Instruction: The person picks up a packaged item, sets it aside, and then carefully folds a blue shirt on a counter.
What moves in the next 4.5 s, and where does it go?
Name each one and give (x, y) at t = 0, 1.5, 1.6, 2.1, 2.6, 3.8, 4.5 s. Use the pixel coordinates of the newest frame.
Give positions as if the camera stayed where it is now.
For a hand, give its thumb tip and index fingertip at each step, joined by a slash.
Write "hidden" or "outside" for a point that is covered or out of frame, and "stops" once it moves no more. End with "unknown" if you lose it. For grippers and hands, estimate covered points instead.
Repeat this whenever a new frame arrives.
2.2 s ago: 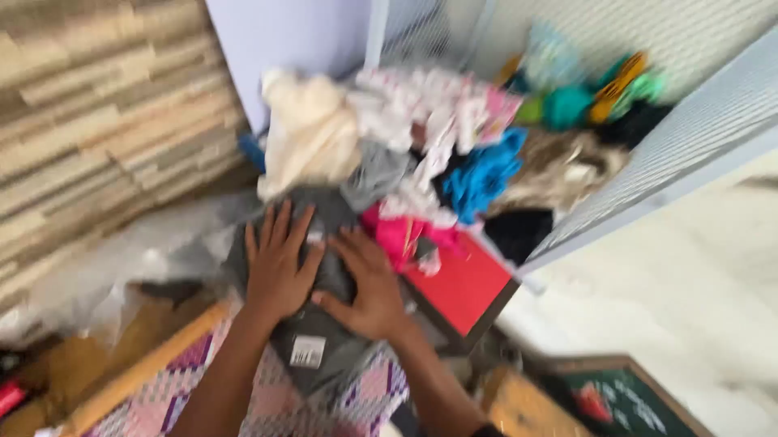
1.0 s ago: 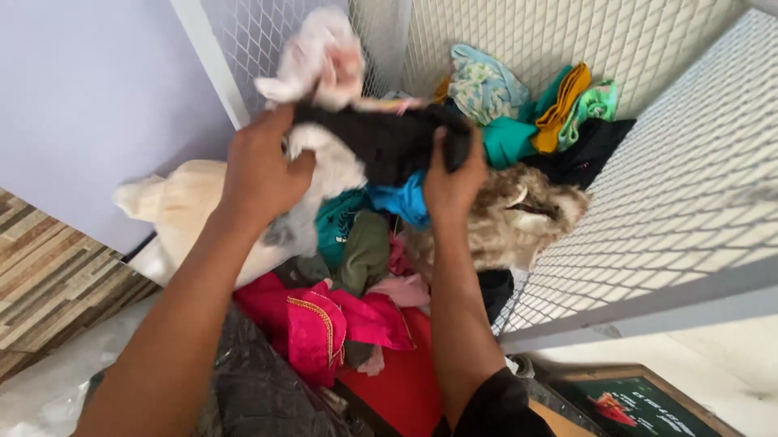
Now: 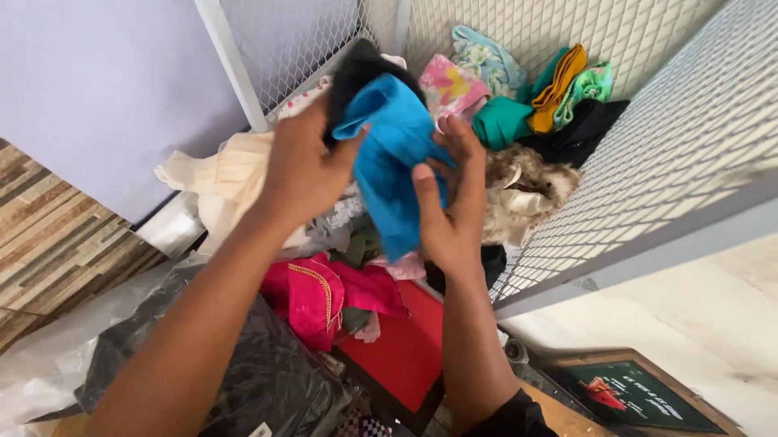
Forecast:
blue long-sleeved shirt: (395, 158) outside outside outside outside outside outside
black garment: (362, 73) hidden outside outside outside outside outside
left hand: (361, 127)/(364, 120) outside outside outside outside outside outside
right hand: (425, 168)/(455, 120) outside outside outside outside outside outside

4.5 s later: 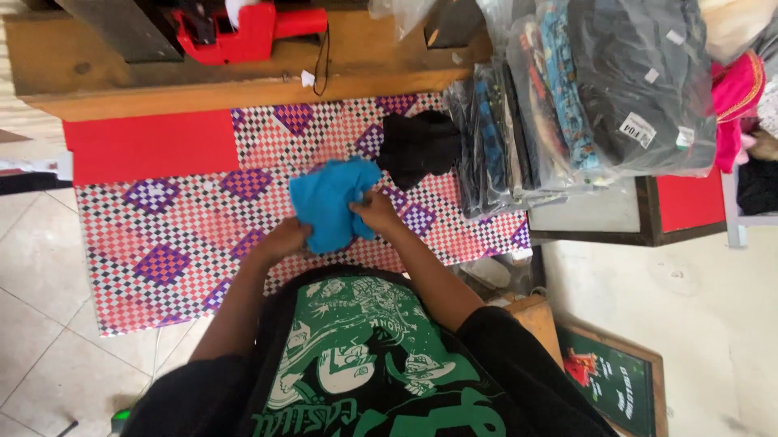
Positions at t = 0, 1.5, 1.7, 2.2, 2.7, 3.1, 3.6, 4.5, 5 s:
blue long-sleeved shirt: (333, 203) (365, 206) (364, 209) (348, 216) (345, 208) (344, 202) (349, 211) (350, 205) (344, 192)
left hand: (326, 232)/(325, 236) (362, 185)/(344, 196) (365, 190)/(345, 196) (345, 181)/(352, 173) (354, 203)/(356, 167) (317, 156)/(333, 168) (340, 177)/(345, 168) (353, 189)/(362, 148) (304, 156)/(309, 154)
right hand: (350, 202)/(359, 202) (397, 165)/(379, 177) (380, 184)/(372, 176) (370, 188)/(364, 156) (382, 183)/(371, 157) (386, 168)/(381, 153) (385, 162)/(368, 170) (374, 177)/(362, 180) (390, 173)/(384, 164)

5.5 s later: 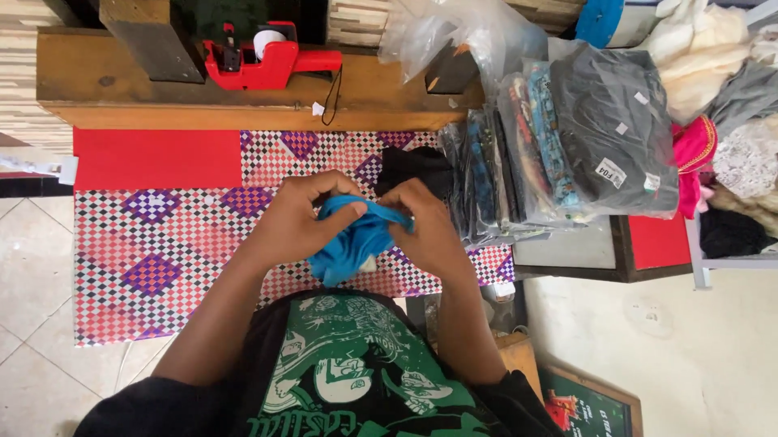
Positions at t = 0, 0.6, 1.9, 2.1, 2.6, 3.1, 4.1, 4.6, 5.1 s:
blue long-sleeved shirt: (353, 239) (351, 227) (358, 234) (358, 229) (357, 228) (359, 229) (352, 227) (368, 227) (369, 222)
left hand: (360, 204)/(367, 199) (329, 181)/(329, 205) (369, 217)/(359, 195) (362, 206)/(364, 206) (341, 199)/(338, 204) (362, 214)/(346, 212) (339, 175)/(349, 183) (333, 212)/(335, 195) (327, 203)/(335, 201)
right hand: (392, 224)/(381, 207) (403, 193)/(390, 202) (383, 216)/(387, 184) (382, 216)/(387, 185) (373, 226)/(374, 211) (370, 221)/(372, 211) (393, 204)/(386, 198) (417, 172)/(417, 197) (419, 202)/(424, 211)

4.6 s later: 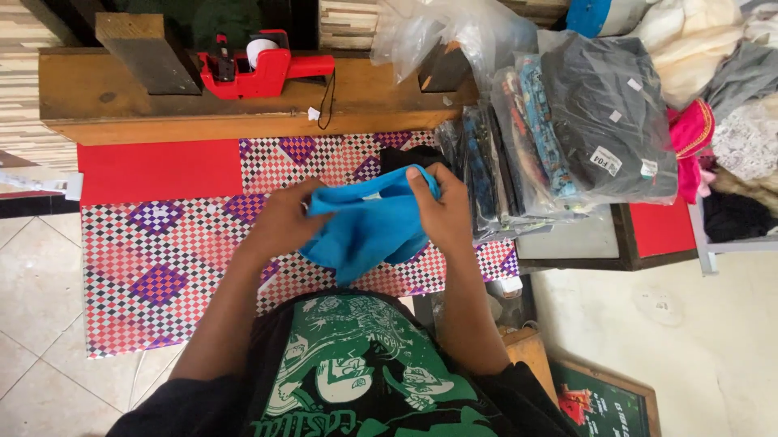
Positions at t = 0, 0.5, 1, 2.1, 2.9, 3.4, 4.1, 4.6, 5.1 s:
blue long-sleeved shirt: (367, 226) (367, 219) (363, 246) (322, 194) (353, 210) (367, 168) (359, 184) (366, 173) (363, 188)
left hand: (332, 212)/(334, 195) (324, 202)/(332, 200) (366, 229)/(370, 214) (254, 133)/(246, 163) (310, 206)/(302, 193) (280, 154)/(279, 150) (284, 164)/(281, 146) (278, 127)/(278, 121) (242, 131)/(254, 136)
right hand: (413, 169)/(415, 194) (415, 198)/(422, 207) (370, 228)/(376, 211) (420, 170)/(419, 184) (422, 160)/(414, 165) (472, 147)/(460, 150) (467, 149)/(455, 150) (472, 151)/(460, 151) (474, 167)/(464, 162)

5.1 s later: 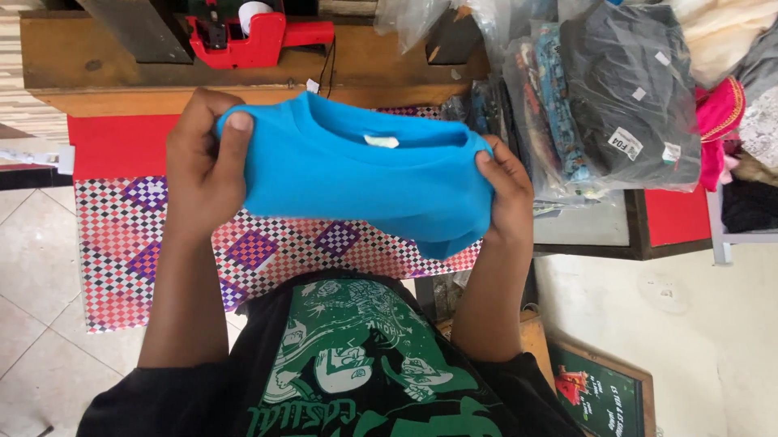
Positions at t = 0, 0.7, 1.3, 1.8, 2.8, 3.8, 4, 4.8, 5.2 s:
blue long-sleeved shirt: (362, 172) (340, 191) (360, 186) (363, 190) (314, 213) (302, 236) (299, 232) (297, 202) (299, 204)
left hand: (231, 111)/(244, 115) (298, 169)/(288, 129) (349, 231)/(359, 217) (329, 218)/(336, 210) (273, 210)/(267, 192) (233, 214)/(227, 191) (216, 199)/(220, 182) (274, 251)/(263, 212) (290, 284)/(277, 262)
right hand: (481, 151)/(471, 145) (407, 172)/(413, 166) (334, 268)/(344, 215) (340, 248)/(336, 233) (371, 202)/(365, 198) (376, 200)/(377, 194) (368, 198)/(370, 197) (335, 236)/(355, 190) (348, 256)/(344, 241)

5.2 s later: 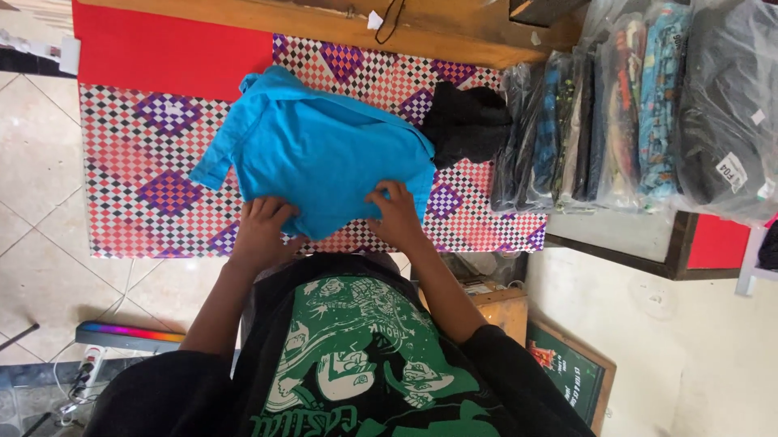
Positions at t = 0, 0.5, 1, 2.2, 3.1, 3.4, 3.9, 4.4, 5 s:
blue long-sleeved shirt: (326, 155) (325, 159) (327, 153) (327, 184) (321, 161) (329, 164) (327, 169) (324, 145) (326, 158)
left hand: (306, 240)/(296, 215) (292, 230)/(290, 209) (265, 185)/(277, 183) (248, 112)/(243, 113) (265, 71)/(249, 47) (267, 123)/(261, 112) (287, 154)/(274, 127) (273, 136)/(278, 114) (300, 251)/(277, 221)
right hand: (368, 219)/(367, 203) (369, 224)/(369, 206) (395, 191)/(392, 186) (410, 132)/(408, 129) (343, 173)/(366, 125) (351, 163)/(372, 124) (362, 153)/(379, 123) (369, 149)/(394, 121) (373, 234)/(385, 211)

